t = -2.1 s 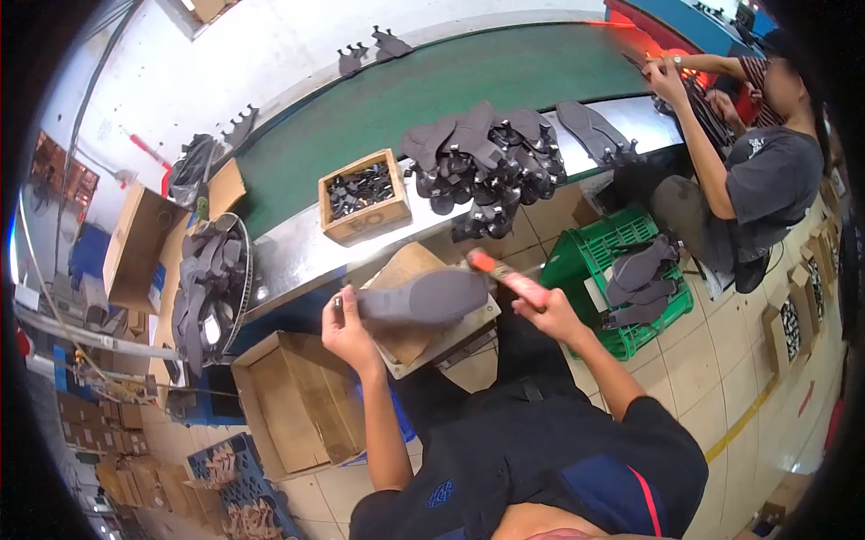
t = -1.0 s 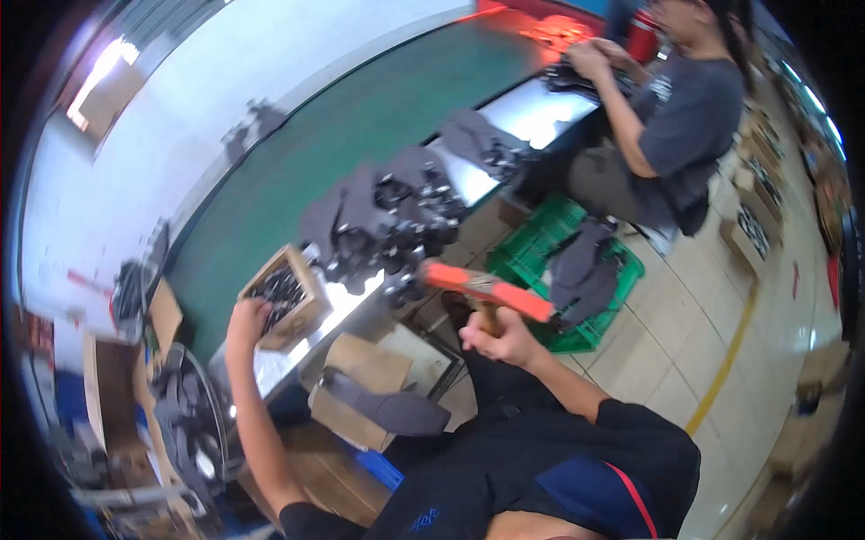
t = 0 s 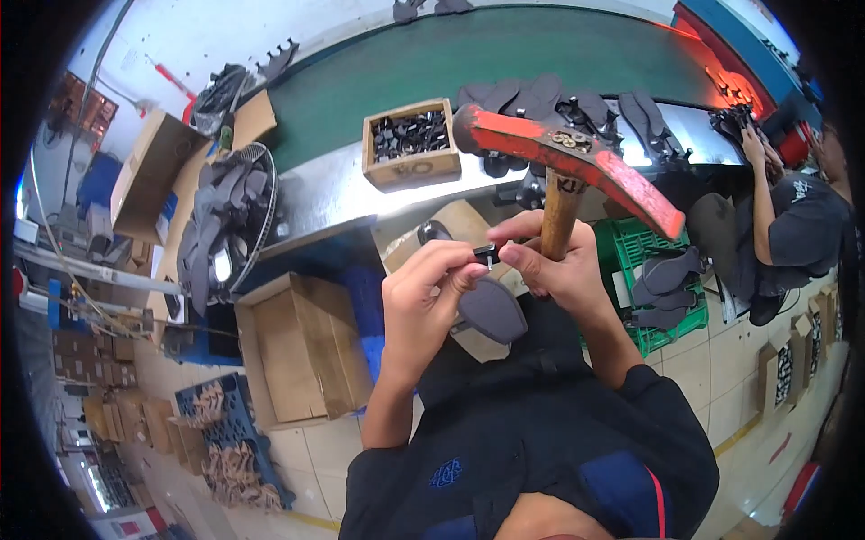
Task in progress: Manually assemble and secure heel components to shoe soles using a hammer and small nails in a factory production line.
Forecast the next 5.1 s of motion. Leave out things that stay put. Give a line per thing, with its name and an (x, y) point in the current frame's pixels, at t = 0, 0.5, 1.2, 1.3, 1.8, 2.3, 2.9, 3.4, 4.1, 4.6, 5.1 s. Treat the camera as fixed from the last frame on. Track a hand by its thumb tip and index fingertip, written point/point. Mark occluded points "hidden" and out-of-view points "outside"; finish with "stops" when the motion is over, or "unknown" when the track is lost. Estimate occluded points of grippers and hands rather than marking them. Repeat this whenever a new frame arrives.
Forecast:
red-headed hammer with wooden handle: (562, 189) (570, 221) (473, 219) (464, 211) (433, 218) (439, 224) (433, 234) (473, 188) (502, 205) (469, 236) (458, 273)
dark gray heeled shoe sole: (476, 293) (476, 293) (463, 295) (467, 293) (476, 297) (481, 296) (482, 298) (479, 296) (480, 297) (488, 299) (509, 402)
small black heel tip with pin: (487, 254) (499, 292) hidden hidden hidden hidden hidden (440, 237) (439, 239) (460, 280) (491, 341)
left hand: (479, 268)/(469, 262) (485, 296)/(480, 283) (429, 244)/(401, 222) (433, 239)/(424, 225) (443, 246)/(435, 230) (444, 245)/(436, 229) (445, 245)/(435, 236) (445, 245)/(443, 232) (453, 258)/(408, 215) (455, 261)/(436, 227) (496, 364)/(505, 365)
right hand: (504, 254)/(493, 234) (512, 299)/(505, 281) (473, 261)/(465, 248) (468, 242)/(460, 231) (450, 234)/(441, 219) (455, 242)/(444, 226) (460, 243)/(440, 230) (485, 252)/(477, 226) (507, 275)/(504, 236) (505, 277)/(499, 256) (491, 282)/(471, 256)

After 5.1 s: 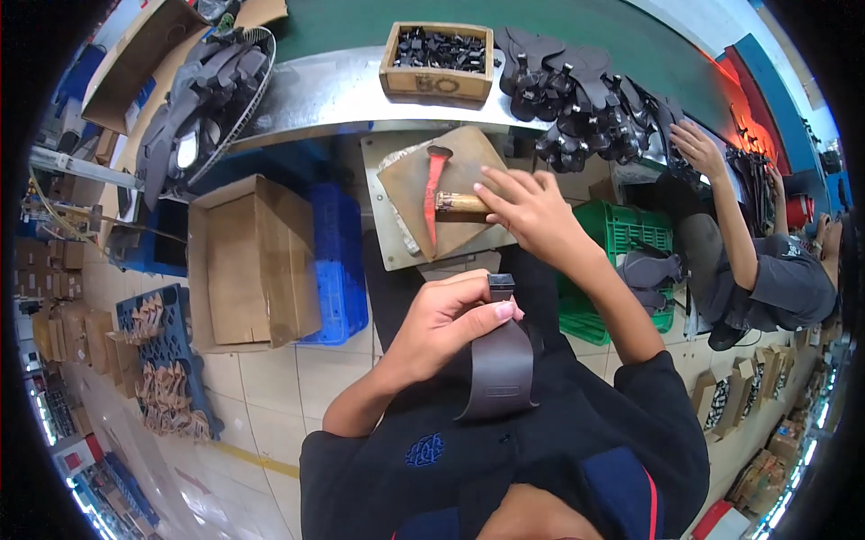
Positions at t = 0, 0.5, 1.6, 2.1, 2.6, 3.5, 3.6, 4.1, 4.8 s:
dark gray heeled shoe sole: (501, 356) (520, 379) (543, 338) (571, 345) (568, 363) (652, 284) stops
small black heel tip with pin: (501, 282) (527, 319) hidden (592, 283) (595, 310) hidden hidden hidden hidden
left hand: (506, 310)/(509, 313) (532, 343)/(546, 370) (538, 305)/(541, 295) (535, 416)/(557, 400) (510, 444)/(532, 424) (485, 289)/(479, 284) (462, 292)/(457, 297) (467, 290)/(460, 295) (470, 293)/(462, 299)
right hand: (495, 220)/(482, 186) (564, 301)/(508, 335) (569, 277)/(549, 267) (606, 300)/(581, 252) (608, 328)/(603, 270) (662, 283)/(661, 278) (655, 296)/(658, 295) (641, 315)/(648, 313) (564, 279)/(563, 280)

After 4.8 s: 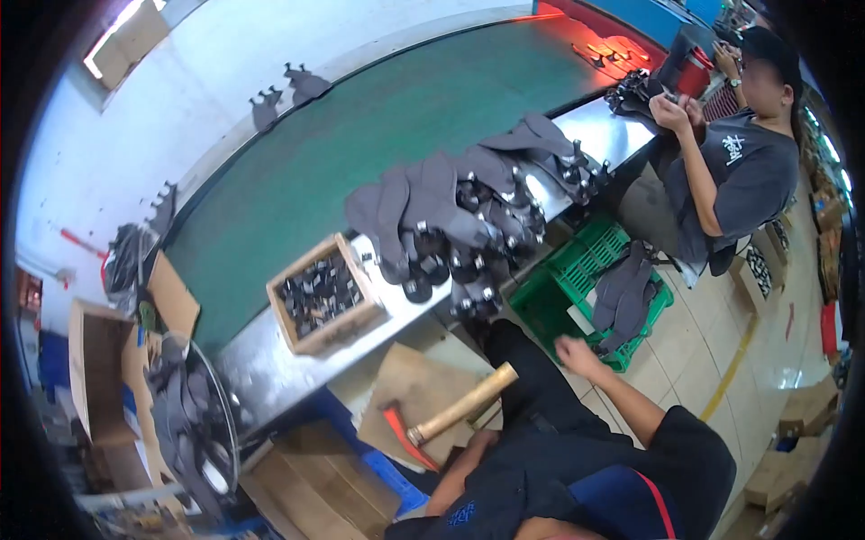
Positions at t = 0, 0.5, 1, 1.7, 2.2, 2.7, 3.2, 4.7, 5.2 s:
red-headed hammer with wooden handle: (443, 420) (443, 420) (443, 420) (443, 420) (443, 420) (480, 354) (597, 323) (512, 403) (499, 423)
dark gray heeled shoe sole: hidden (516, 192) (570, 203) (173, 501) hidden hidden hidden hidden hidden
dark gray heeled shoe sole: (377, 232) (377, 232) (376, 222) (338, 314) (466, 431) (422, 488) (434, 443) stops
small black heel tip with pin: hidden hidden hidden hidden hidden hidden hidden (464, 464) (462, 485)
left hand: (495, 404)/(492, 411) (518, 454)/(524, 436) (388, 240)/(372, 241) (346, 357)/(327, 338) (380, 400)/(382, 385) (365, 435)/(363, 417) (337, 296)/(330, 288) (458, 474)/(441, 475) (465, 486)/(394, 488)
right hand: (558, 347)/(559, 347) (474, 202)/(479, 186) (589, 224)/(580, 226) (178, 478)/(162, 432) (504, 435)/(456, 391) (496, 381)/(502, 366) (575, 333)/(574, 356) (469, 474)/(461, 456) (484, 489)/(462, 453)

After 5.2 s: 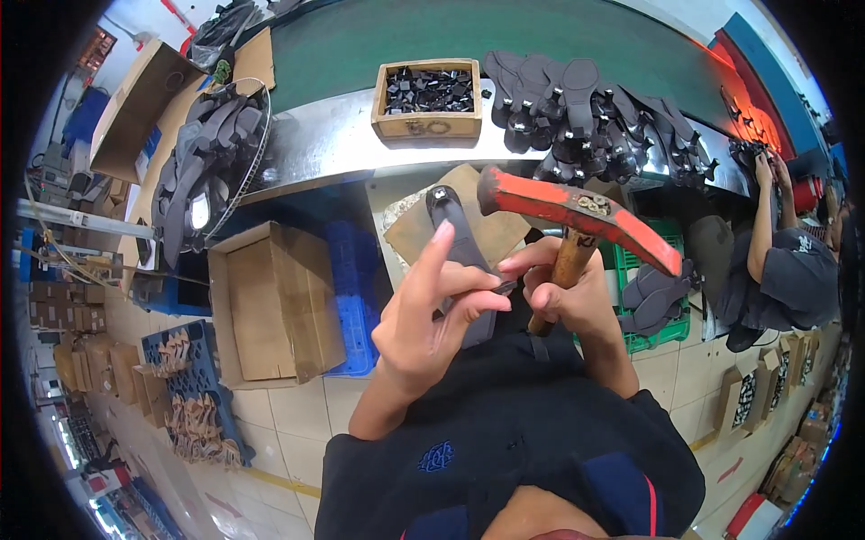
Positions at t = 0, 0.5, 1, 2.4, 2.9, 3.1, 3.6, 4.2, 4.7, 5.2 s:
red-headed hammer with wooden handle: (577, 239) (508, 168) (462, 187) (468, 179) (521, 203) (475, 216) (509, 192) (497, 254) stops
dark gray heeled shoe sole: (464, 256) (467, 273) (478, 280) (476, 279) (476, 281) (482, 284) (486, 295) (505, 402) (455, 305) (188, 164)
small black heel tip with pin: (504, 288) (470, 194) (460, 214) (446, 205) (446, 207) (447, 218) (451, 248) (505, 343) (445, 217) hidden
left hand: (501, 297)/(452, 224) (456, 212)/(441, 195) (452, 221)/(445, 206) (448, 218)/(443, 202) (452, 222)/(438, 195) (467, 228)/(397, 170) (462, 258)/(461, 240) (515, 374)/(536, 367) (436, 294)/(433, 266) (168, 185)/(155, 186)
right hand: (527, 303)/(508, 267) (477, 208)/(476, 193) (472, 204)/(460, 195) (469, 210)/(471, 193) (515, 249)/(515, 215) (496, 245)/(499, 223) (504, 224)/(502, 192) (518, 355)/(485, 342) (603, 189)/(588, 176) (626, 137)/(626, 130)

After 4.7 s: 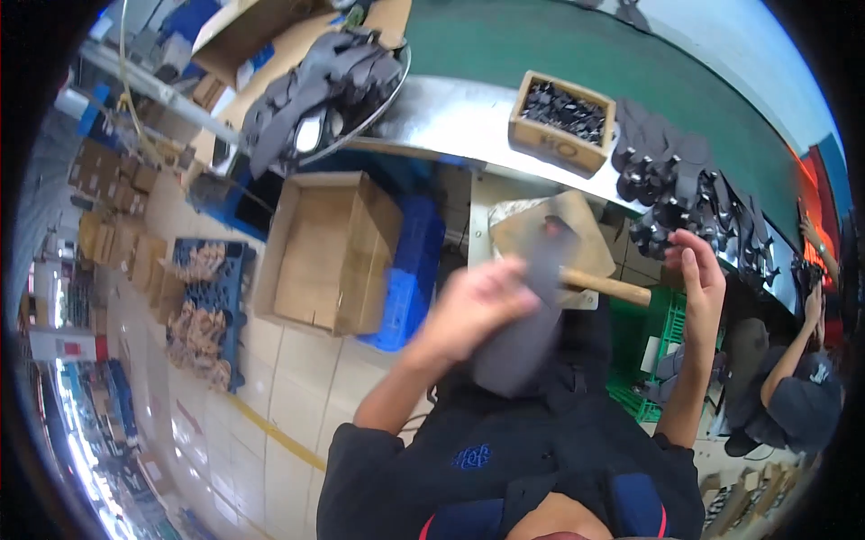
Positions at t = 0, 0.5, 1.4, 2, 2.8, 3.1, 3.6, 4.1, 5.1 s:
red-headed hammer with wooden handle: (584, 279) (584, 279) (584, 279) (584, 279) (593, 285) (676, 370) (677, 295) (691, 249) (550, 207)
dark gray heeled shoe sole: (530, 310) (291, 94) hidden hidden hidden hidden hidden hidden hidden
dark gray heeled shoe sole: hidden (720, 198) (504, 201) (303, 99) hidden hidden hidden hidden hidden
dark gray heeled shoe sole: hidden hidden (670, 129) (653, 139) (547, 284) (557, 273) (557, 273) (557, 273) (553, 293)
small black heel tip with pin: hidden hidden hidden hidden hidden hidden (580, 115) (608, 250) (560, 235)
left hand: (524, 294)/(526, 268) (265, 106)/(250, 103) (502, 185)/(505, 171) (314, 110)/(285, 107) (560, 244)/(517, 172) (541, 182)/(531, 156) (578, 122)/(570, 106) (599, 265)/(583, 203) (539, 234)/(531, 215)
right hand: (684, 250)/(674, 235) (709, 211)/(710, 206) (640, 175)/(649, 144) (661, 131)/(666, 134) (600, 328)/(617, 310) (645, 352)/(651, 364) (654, 298)/(648, 307) (616, 266)/(616, 236) (560, 227)/(559, 212)

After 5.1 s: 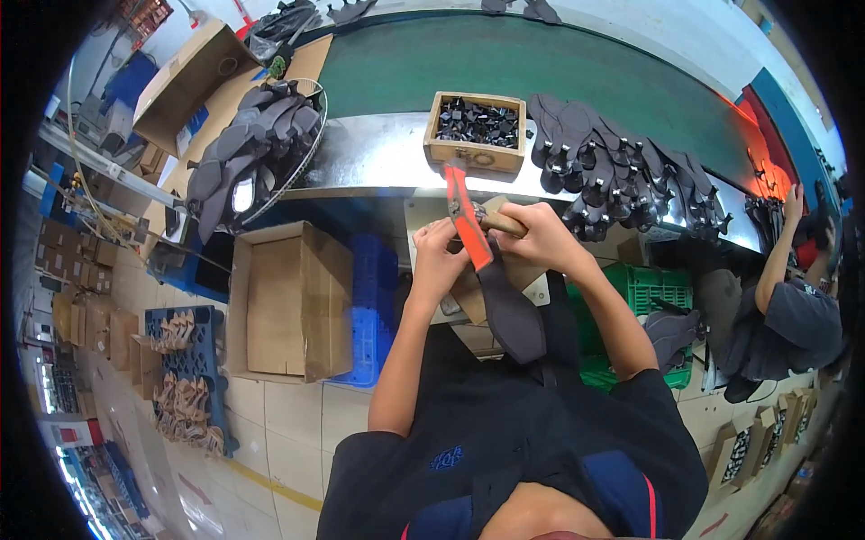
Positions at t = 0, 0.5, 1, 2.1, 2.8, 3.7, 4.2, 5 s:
red-headed hammer with wooden handle: (482, 219) (485, 209) (537, 187) (556, 246) (496, 233) (618, 223) (522, 242) (500, 272)
dark gray heeled shoe sole: (504, 300) (506, 302) (502, 297) (508, 290) (503, 305) (504, 304) (511, 302) (516, 407)
small black heel tip with pin: (497, 244) (483, 242) (476, 286) (504, 276) hidden (482, 233) (498, 269) (531, 360)
left hand: (482, 245)/(471, 229) (484, 245)/(474, 233) (472, 243)/(462, 217) (492, 289)/(497, 275) (486, 246)/(476, 232) (491, 253)/(477, 215) (489, 257)/(484, 225) (527, 379)/(537, 369)
right hand: (498, 235)/(494, 221) (497, 232)/(489, 217) (520, 219)/(514, 213) (517, 275)/(514, 247) (501, 238)/(497, 223) (581, 260)/(578, 225) (530, 271)/(530, 248) (537, 369)/(514, 345)

